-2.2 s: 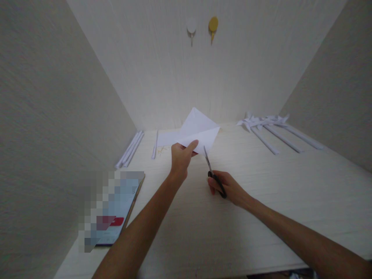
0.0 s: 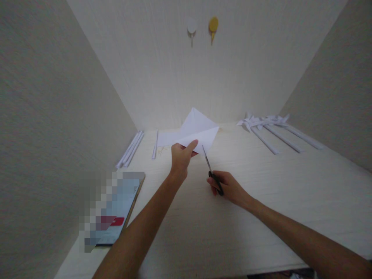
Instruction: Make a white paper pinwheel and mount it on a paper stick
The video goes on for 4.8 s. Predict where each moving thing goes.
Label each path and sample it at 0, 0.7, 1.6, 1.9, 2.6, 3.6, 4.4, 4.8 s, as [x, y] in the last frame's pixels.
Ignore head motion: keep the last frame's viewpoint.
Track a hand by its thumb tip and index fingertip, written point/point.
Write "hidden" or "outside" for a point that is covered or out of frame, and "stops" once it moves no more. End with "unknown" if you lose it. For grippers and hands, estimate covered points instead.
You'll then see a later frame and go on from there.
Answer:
creased white paper square: [197, 133] [196, 132] [200, 134] [199, 134] [200, 134] [204, 136] [208, 139] [208, 140]
left hand: [199, 141]/[198, 141] [199, 141]/[197, 141] [201, 142]/[199, 142] [201, 142]/[199, 142] [202, 142]/[200, 144] [204, 145]/[203, 148] [207, 147]/[206, 150] [207, 148]/[206, 150]

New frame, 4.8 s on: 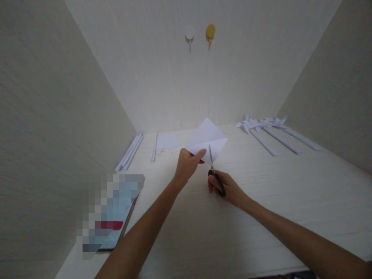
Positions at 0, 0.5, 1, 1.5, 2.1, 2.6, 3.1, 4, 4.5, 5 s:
creased white paper square: [208, 142] [206, 142] [206, 142] [205, 142] [205, 142] [205, 142] [205, 142] [192, 134] [198, 137] [198, 138]
left hand: [207, 150]/[206, 152] [207, 150]/[205, 152] [207, 150]/[205, 153] [206, 150]/[204, 153] [206, 150]/[204, 152] [206, 150]/[204, 151] [206, 150]/[204, 152] [193, 142]/[190, 141] [197, 142]/[195, 147] [199, 141]/[201, 143]
right hand: [207, 176]/[212, 189] [207, 176]/[213, 189] [206, 177]/[213, 189] [206, 177]/[213, 188] [206, 177]/[214, 189] [206, 176]/[214, 189] [206, 176]/[214, 189] [206, 179]/[213, 190] [211, 171]/[213, 181] [212, 170]/[213, 181]

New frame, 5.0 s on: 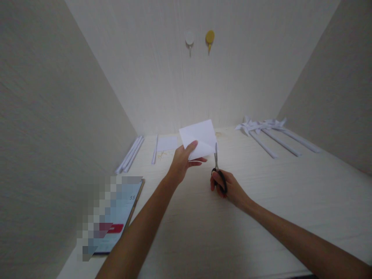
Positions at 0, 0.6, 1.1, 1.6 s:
creased white paper square: [198, 140] [205, 136] [200, 136] [199, 137]
black-handled scissors: [217, 167] [212, 172] stops
left hand: [198, 143]/[201, 145] [203, 149]/[200, 152] [201, 147]/[199, 149] [200, 146]/[198, 147]
right hand: [211, 172]/[213, 183] [206, 180]/[213, 191] stops

